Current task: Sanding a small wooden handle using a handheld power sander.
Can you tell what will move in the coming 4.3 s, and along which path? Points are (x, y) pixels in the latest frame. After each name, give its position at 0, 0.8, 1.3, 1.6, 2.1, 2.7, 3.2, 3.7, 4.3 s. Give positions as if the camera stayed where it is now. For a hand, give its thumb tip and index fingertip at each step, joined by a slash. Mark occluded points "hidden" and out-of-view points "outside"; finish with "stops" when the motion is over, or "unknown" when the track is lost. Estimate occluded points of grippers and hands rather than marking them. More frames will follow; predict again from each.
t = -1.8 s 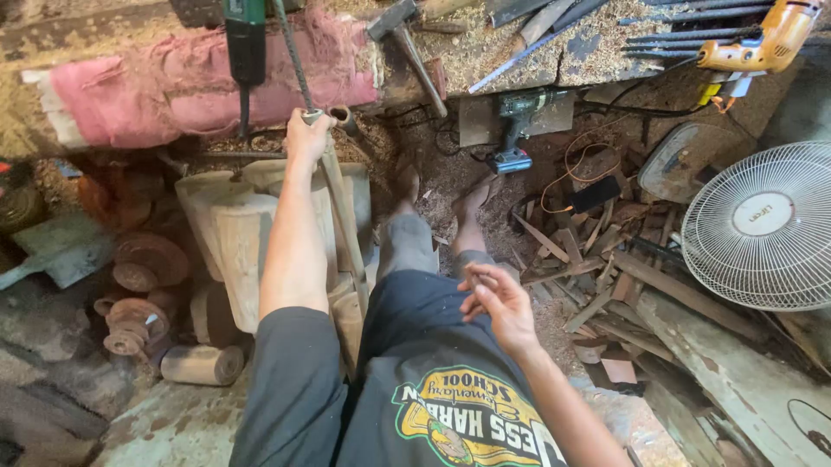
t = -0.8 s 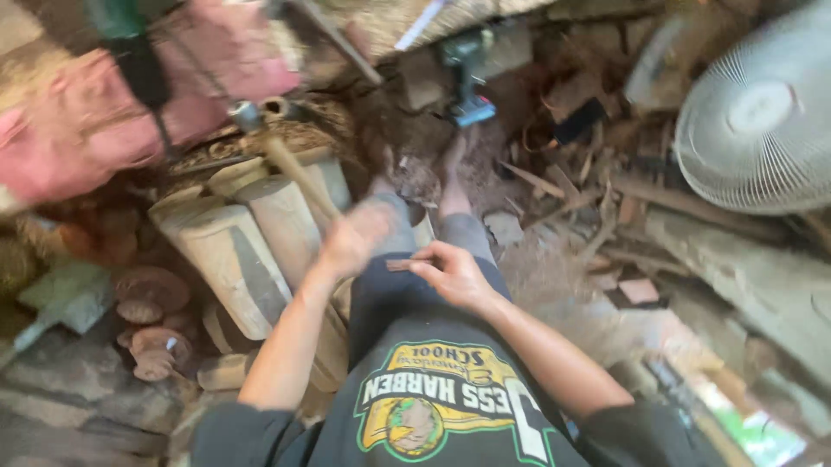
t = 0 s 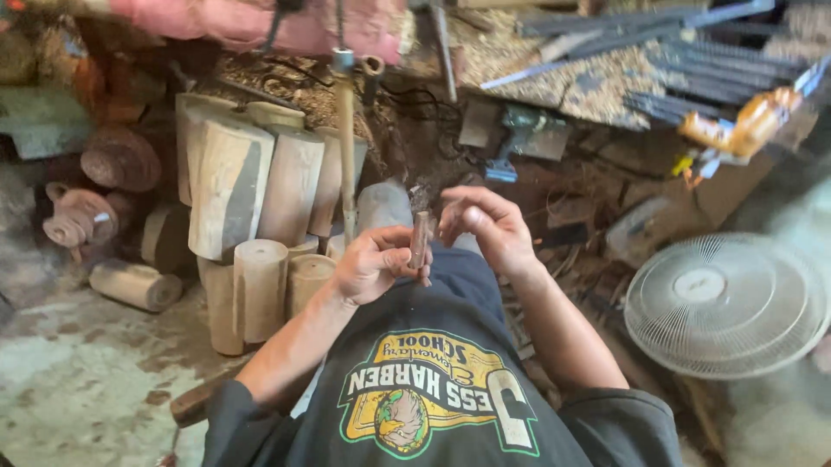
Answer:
small reddish-brown wooden handle: (419, 240) (198, 49) (198, 60) hidden hidden hidden outside outside outside
green power sander with yellow disc: (288, 6) (288, 6) outside outside outside outside outside outside outside
left hand: (405, 253)/(427, 244) (199, 57)/(212, 52) (209, 60)/(216, 58) (211, 32)/(228, 31) outside outside outside outside outside
right hand: (470, 214)/(448, 198) outside outside outside outside outside outside outside outside

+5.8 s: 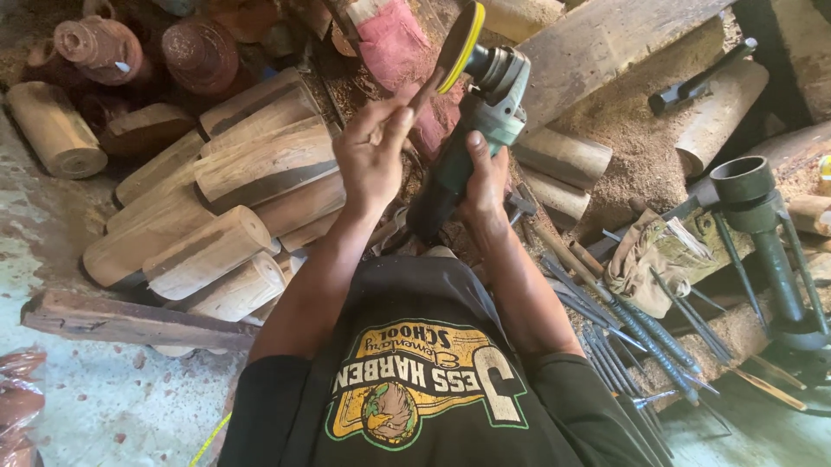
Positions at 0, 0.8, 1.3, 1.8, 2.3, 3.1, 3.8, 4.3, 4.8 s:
small reddish-brown wooden handle: (426, 90) (404, 79) (435, 78) (442, 72) (443, 81) (437, 99) (409, 117) (403, 93) (441, 88)
green power sander with yellow disc: (476, 130) (488, 142) (478, 148) (473, 150) (476, 148) (481, 147) (490, 147) (495, 156) (482, 157)
left hand: (407, 115)/(409, 99) (396, 105)/(396, 88) (423, 100)/(424, 83) (431, 96)/(431, 77) (430, 107)/(431, 90) (426, 121)/(422, 106) (387, 136)/(404, 112) (382, 112)/(389, 89) (421, 111)/(433, 81)
right hand: (474, 135)/(465, 125) (481, 158)/(471, 137) (470, 163)/(454, 144) (462, 165)/(445, 153) (465, 164)/(449, 149) (468, 162)/(454, 147) (484, 159)/(474, 144) (487, 178)/(478, 152) (470, 178)/(468, 144)

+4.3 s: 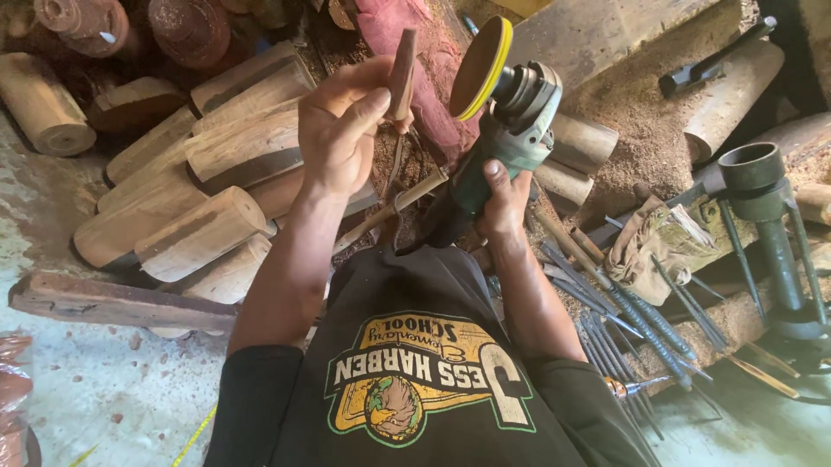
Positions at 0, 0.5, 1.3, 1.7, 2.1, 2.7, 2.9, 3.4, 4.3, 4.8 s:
small reddish-brown wooden handle: (403, 75) (444, 69) (453, 87) (437, 110) (434, 98) (435, 79) (439, 99) (414, 123) (403, 96) (425, 91)
green power sander with yellow disc: (503, 143) (489, 143) (493, 143) (497, 139) (495, 139) (482, 146) (492, 141) (524, 145) (525, 157) (498, 158)
left hand: (381, 96)/(388, 71) (423, 94)/(436, 62) (432, 107)/(443, 78) (424, 114)/(438, 93) (420, 118)/(438, 83) (415, 100)/(429, 70) (418, 115)/(433, 90) (387, 126)/(418, 101) (395, 110)/(410, 83) (420, 103)/(425, 87)
right hand: (493, 166)/(484, 138) (475, 166)/(474, 130) (481, 165)/(473, 140) (483, 161)/(478, 134) (477, 157)/(479, 135) (462, 162)/(466, 141) (472, 156)/(470, 140) (515, 162)/(504, 144) (513, 180)/(500, 152) (484, 182)/(479, 145)

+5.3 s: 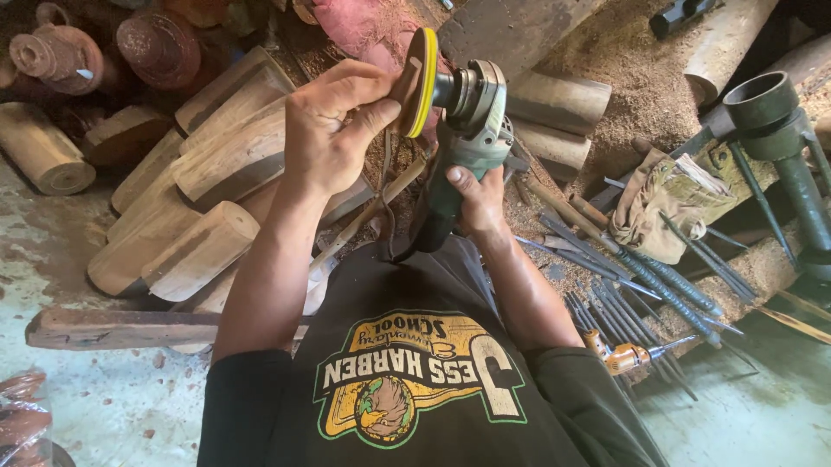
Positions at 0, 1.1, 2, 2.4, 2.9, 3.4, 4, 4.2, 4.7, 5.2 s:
small reddish-brown wooden handle: (404, 86) (405, 99) (389, 105) (414, 130) (439, 135) (405, 179) (440, 143) (453, 128) (493, 86) (591, 72)
green power sander with yellow disc: (469, 147) (468, 142) (502, 133) (600, 175) (627, 191) (684, 135) (742, 145) (696, 196) (633, 193) (633, 138)
long wood-handled turning chisel: (412, 173) (412, 173) (412, 173) (412, 173) (412, 173) (479, 146) (437, 153) (412, 129) (447, 84) hidden
left hand: (398, 103)/(402, 85) (397, 112)/(407, 97) (381, 124)/(384, 99) (408, 138)/(410, 123) (429, 142)/(423, 132) (406, 182)/(403, 178) (384, 174)/(378, 171) (371, 148)/(360, 147) (488, 93)/(496, 75) (579, 75)/(591, 59)
right hand: (451, 174)/(448, 136) (448, 168)/(451, 134) (494, 150)/(482, 129) (603, 178)/(585, 166) (645, 187)/(623, 178) (718, 130)/(720, 134) (786, 140)/(767, 130) (674, 212)/(705, 203) (609, 197)/(644, 201) (611, 145)/(645, 144)

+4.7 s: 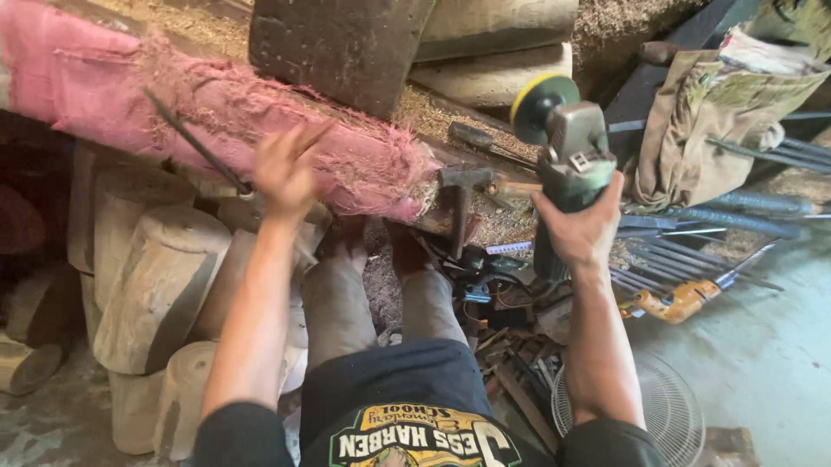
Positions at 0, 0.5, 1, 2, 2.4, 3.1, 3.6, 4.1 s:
small reddish-brown wooden handle: (309, 139) (431, 7) (435, 14) (427, 18) (432, 17) (418, 18) (433, 16) (431, 21)
green power sander with yellow disc: (571, 166) (541, 70) (521, 61) (508, 53) (519, 49) (494, 51) (520, 49) (515, 60)
left hand: (311, 149)/(300, 128) (418, 23)/outside (419, 28)/(417, 3) (419, 32)/(415, 8) stops
right hand: (537, 195)/(596, 166) (511, 105)/(566, 67) (496, 92)/(540, 51) (488, 84)/(527, 49) (494, 82)/(535, 44) (483, 84)/(518, 40) (507, 83)/(542, 45) (496, 91)/(537, 52)

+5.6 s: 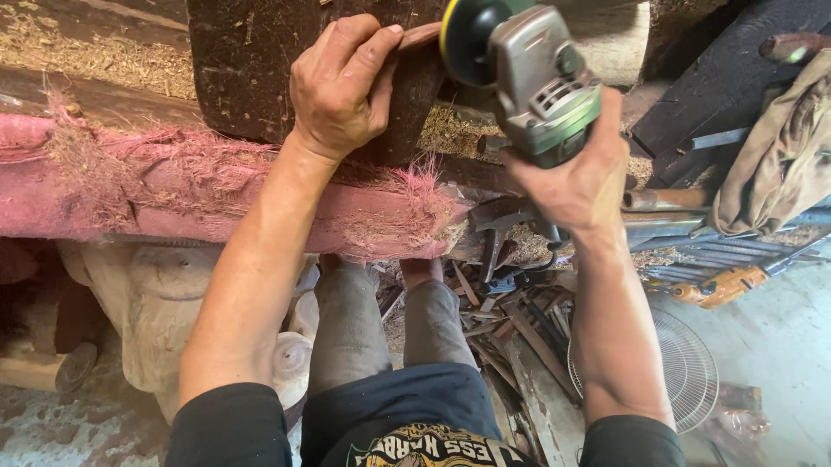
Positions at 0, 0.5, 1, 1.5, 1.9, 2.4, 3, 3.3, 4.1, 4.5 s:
small reddish-brown wooden handle: (418, 36) (415, 37) (423, 34) (427, 42) (434, 44) (433, 36) (426, 57) stops
green power sander with yellow disc: (545, 99) (537, 105) (579, 127) (558, 106) (568, 119) (572, 124) (573, 123) (551, 116) (547, 116) (540, 119)
left hand: (393, 50)/(395, 29) (392, 51)/(395, 28) (396, 59)/(396, 26) (392, 60)/(398, 31) (384, 63)/(407, 32) (407, 69)/(404, 32) (402, 75)/(399, 48) stops
right hand: (513, 146)/(574, 95) (509, 148)/(565, 101) (531, 172)/(599, 130) (518, 157)/(586, 109) (520, 165)/(589, 122) (522, 168)/(594, 126) (525, 170)/(594, 128) (512, 167)/(580, 117) (513, 163)/(574, 112) (511, 168)/(571, 117)

